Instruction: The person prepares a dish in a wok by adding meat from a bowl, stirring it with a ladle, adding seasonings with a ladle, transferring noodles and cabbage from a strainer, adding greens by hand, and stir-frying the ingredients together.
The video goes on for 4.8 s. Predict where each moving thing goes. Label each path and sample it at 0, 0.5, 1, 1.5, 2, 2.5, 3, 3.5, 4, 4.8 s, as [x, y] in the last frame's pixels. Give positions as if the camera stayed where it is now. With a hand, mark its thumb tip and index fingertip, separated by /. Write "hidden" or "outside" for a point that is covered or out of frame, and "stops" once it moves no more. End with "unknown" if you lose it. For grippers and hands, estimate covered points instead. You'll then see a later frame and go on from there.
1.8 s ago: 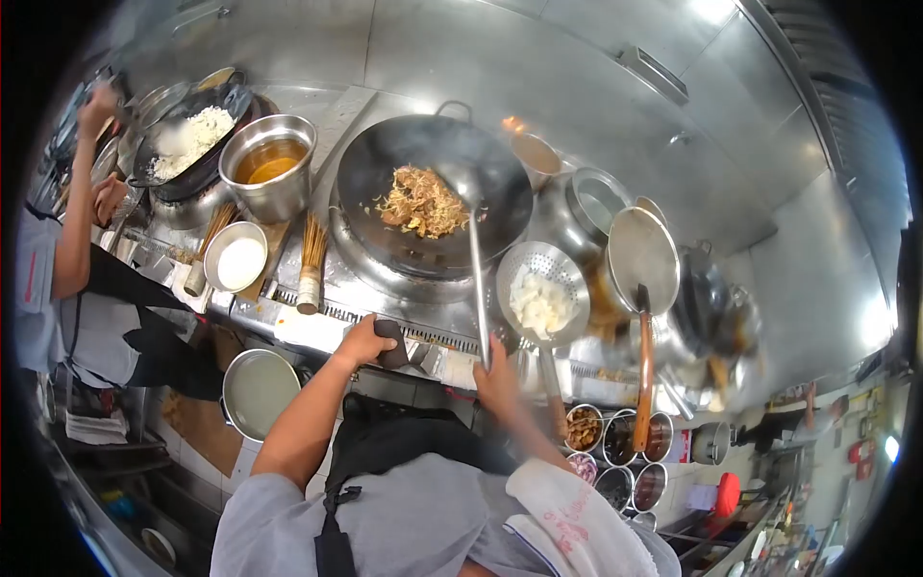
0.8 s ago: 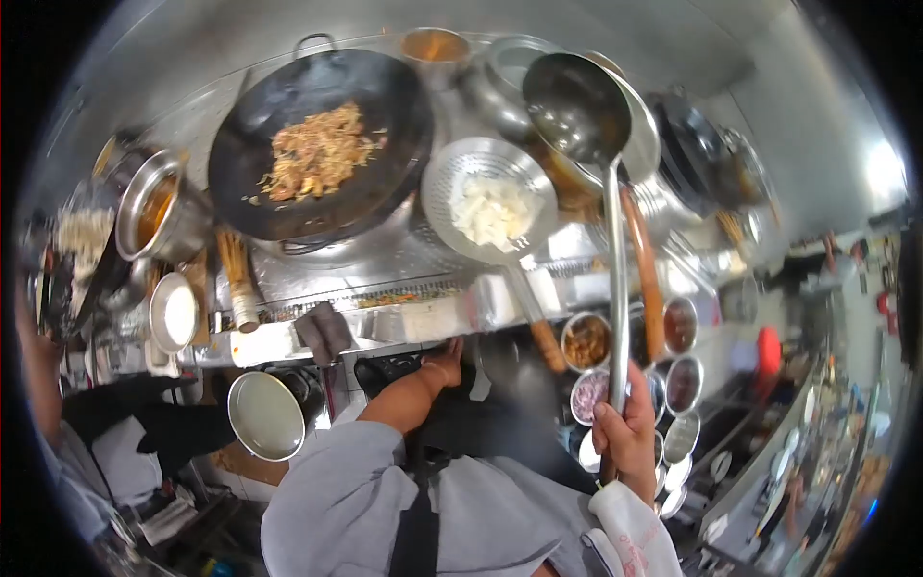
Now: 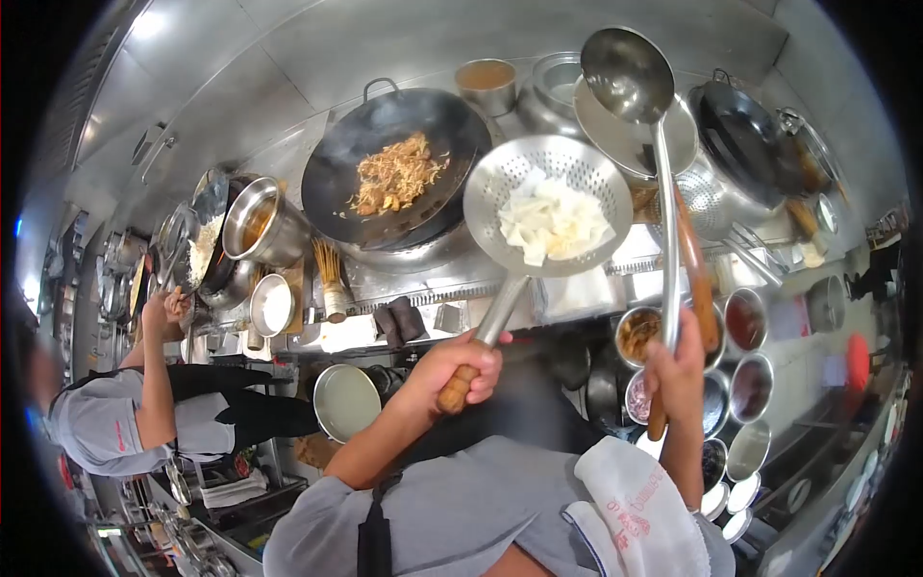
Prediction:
long steel ladle with wooden grip: [665, 188] [565, 151] [503, 176] [434, 209] [456, 202] [421, 199] [655, 272] [727, 541] [676, 549] [668, 553]
perforated steel strainer: [548, 206] [364, 133] [344, 125] [307, 134] [296, 110] [309, 123] [478, 136] [545, 200] stops
white flat noodles and cabbage: [552, 221] [355, 152] [396, 182] stops
left hand: [492, 358]/[506, 341] [348, 276]/[335, 253] [325, 262]/[308, 234] [316, 272]/[299, 245] [326, 251]/[308, 229] [310, 266]/[285, 237] [428, 293]/[431, 264] [574, 292]/[578, 297] [547, 473]/[549, 450] [537, 497]/[548, 476]
right hand: [652, 347]/[670, 301] [579, 321]/[597, 265] [530, 307]/[544, 258] [462, 280]/[469, 241] [525, 269]/[509, 229] [463, 277]/[463, 237] [578, 421]/[624, 385] outside outside outside

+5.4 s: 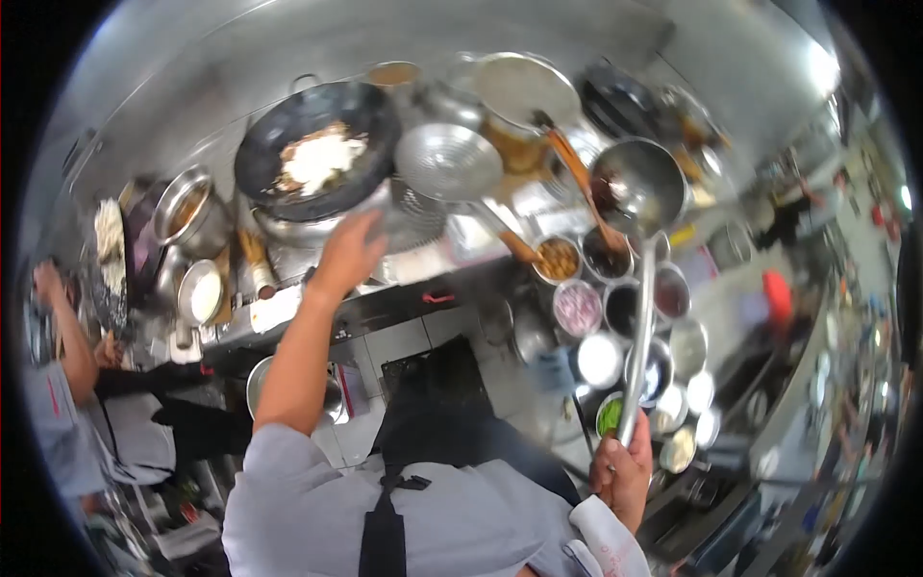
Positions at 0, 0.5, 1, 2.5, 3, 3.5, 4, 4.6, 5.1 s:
long steel ladle with wooden grip: [646, 281] [342, 88] [358, 160] outside outside [652, 576] [674, 571] [665, 573] [662, 575]
sauce squeeze bottle: hidden hidden hidden [674, 444] [686, 494] [681, 481] [688, 459] [666, 430] [661, 430]
left hand: [383, 240]/[376, 210] [344, 221]/[335, 198] [340, 222]/[334, 200] [675, 469]/[689, 443] [686, 505]/[698, 499] [683, 493]/[691, 486] [677, 482]/[700, 464] [672, 463]/[685, 432] [614, 425]/[621, 416]
right hand: [611, 443]/[628, 402] [383, 209]/[396, 158] [379, 241]/[395, 218] outside outside outside outside stops

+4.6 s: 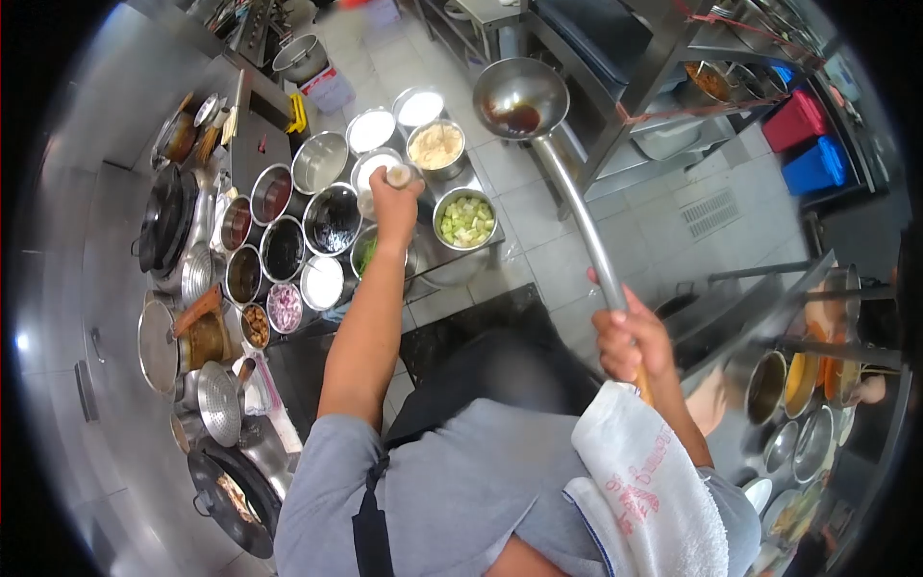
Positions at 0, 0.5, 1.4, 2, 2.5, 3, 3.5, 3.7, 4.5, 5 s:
long steel ladle with wooden grip: [568, 195] [580, 193] [586, 198] [451, 179] [205, 463] [207, 496] [191, 478] [223, 464] [211, 477] [240, 569]
handful of cut greens: hidden [378, 261] [346, 254] [360, 299] [334, 450] [297, 548] [244, 508] stops
left hand: [421, 180]/[386, 165] [378, 265]/[371, 256] [341, 245]/[348, 234] [318, 314]/[323, 304] [300, 491]/[298, 483] [276, 574]/[270, 569] [260, 544]/[266, 545] [317, 520]/[318, 524] [342, 544]/[345, 553] [338, 543]/[337, 553]
right hand: [616, 315]/[594, 273] [623, 303]/[603, 263] [627, 307]/[606, 267] [560, 304]/[527, 255] [238, 483]/[231, 470] [236, 502]/[218, 492] [204, 471]/[197, 465] [238, 459]/[225, 454] [233, 469]/[221, 460] [229, 559]/[227, 560]

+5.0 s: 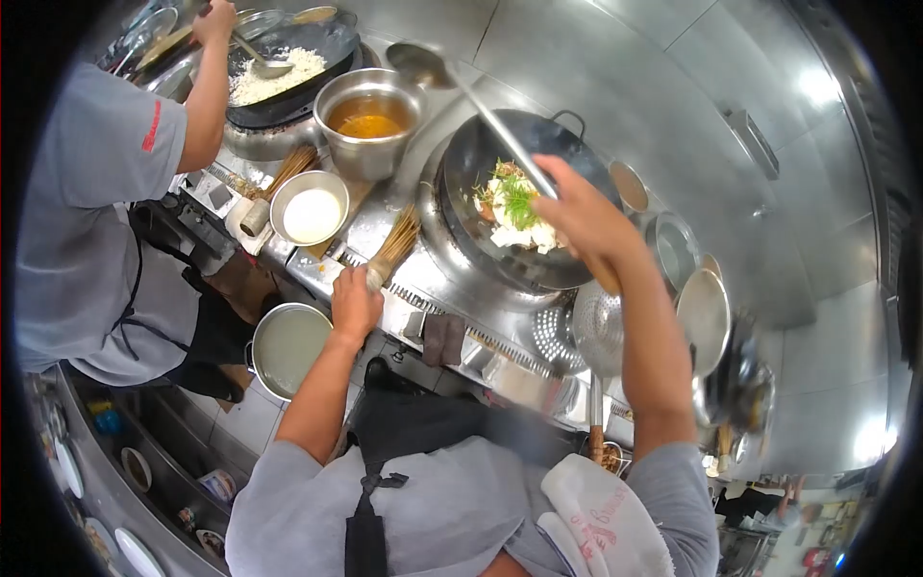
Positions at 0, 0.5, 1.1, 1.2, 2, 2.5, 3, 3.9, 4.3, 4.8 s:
long steel ladle with wooden grip: [493, 127] [454, 137] [586, 275] [571, 289] [566, 299] [560, 294] [535, 279] [535, 301] stops
dark folded cloth: [443, 339] [443, 339] [443, 339] [443, 339] [463, 351] [487, 293] [518, 290] [484, 312] stops
left hand: [374, 290]/[363, 266] [420, 337]/[417, 304] [450, 335]/[440, 315] [461, 338]/[448, 319] [460, 339]/[473, 335] [485, 259]/[496, 276] [533, 262]/[534, 280] [492, 291]/[493, 294] [494, 297]/[496, 299] [493, 299]/[495, 301]
right hand: [540, 208]/[536, 171] [501, 199]/[497, 161] [568, 375]/[592, 345] [554, 389]/[577, 360] [548, 402]/[566, 373] [538, 393]/[561, 366] [537, 388]/[558, 359] [504, 407]/[498, 413] [493, 402]/[489, 406] [480, 397]/[477, 400]

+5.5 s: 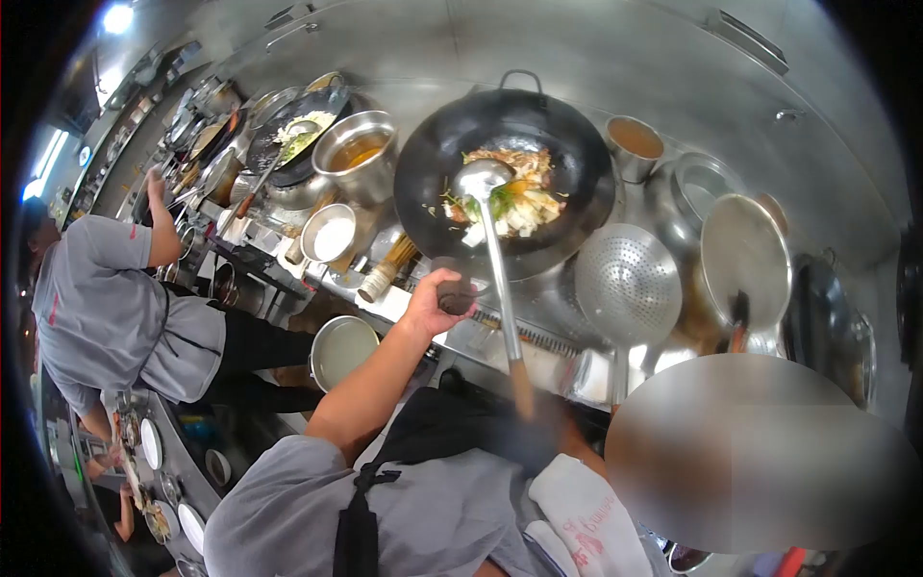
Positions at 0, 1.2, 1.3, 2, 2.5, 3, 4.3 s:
black wok: [503, 185] [495, 170] [495, 170] [500, 172] [479, 196] [497, 179] [496, 195]
long steel ladle with wooden grip: [498, 270] [496, 194] [492, 198] [516, 172] [528, 217] [519, 261] [521, 249]
dark folded cloth: [456, 296] [471, 259] [469, 258] [466, 258] [437, 303] [463, 265] [439, 282]
handful of cut greens: [487, 206] [487, 206] [487, 179] [498, 215] hidden hidden hidden
white flat noodles and cabbage: [519, 209] [519, 209] [519, 201] [525, 207] [525, 223] [507, 189] [501, 184]
left hand: [455, 275]/[461, 275] [469, 236]/[474, 238] [468, 235]/[472, 238] [466, 232]/[470, 235] [435, 278]/[443, 273] [458, 242]/[462, 243] [440, 254]/[448, 256]
right hand: [537, 393]/[534, 397] [541, 339]/[559, 279] [552, 309]/[554, 253] [538, 237]/[540, 214] [555, 317]/[565, 275] [555, 364]/[563, 318] [569, 347]/[564, 297]

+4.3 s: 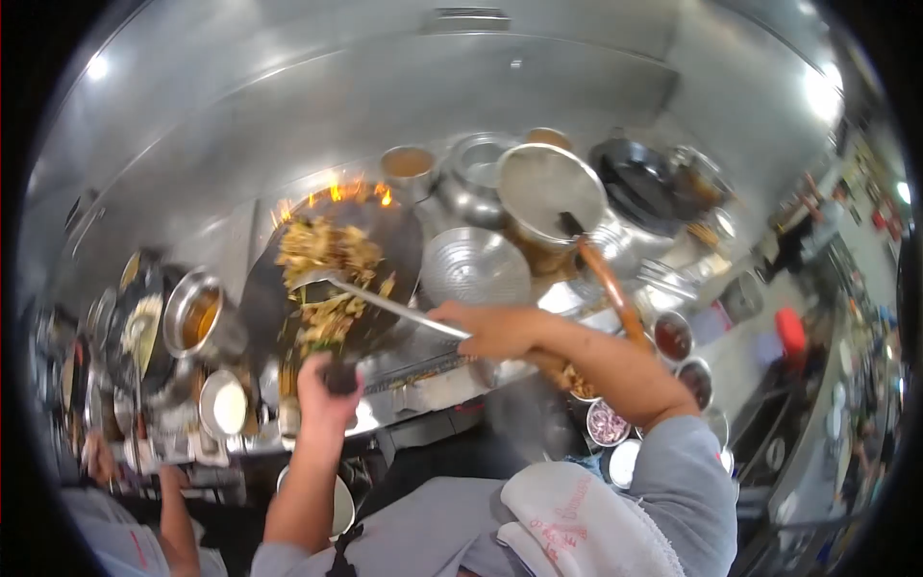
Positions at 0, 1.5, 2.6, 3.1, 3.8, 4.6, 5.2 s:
black wok: [332, 281] [314, 265] [316, 282] [329, 274] [329, 277] [329, 266] [329, 287]
long steel ladle with wooden grip: [382, 304] [341, 294] [367, 330] [374, 322] [369, 277] [375, 285] [361, 269]
dark folded cloth: [339, 376] [346, 346] [343, 365] [339, 372] [352, 388] [349, 365] [363, 403]
white flat noodles and cabbage: [326, 271] [324, 274] [336, 286] [339, 264] [329, 248] [336, 271] [328, 227]
left hand: [324, 354]/[330, 353] [331, 328]/[335, 329] [325, 345]/[330, 346] [325, 343]/[328, 344] [337, 372]/[341, 368] [335, 345]/[338, 346] [347, 377]/[347, 370]
right hand: [467, 344]/[436, 315] [399, 356]/[393, 329] [477, 387]/[454, 354] [458, 371]/[434, 336] [431, 326]/[413, 298] [439, 333]/[418, 307] [429, 342]/[416, 304]

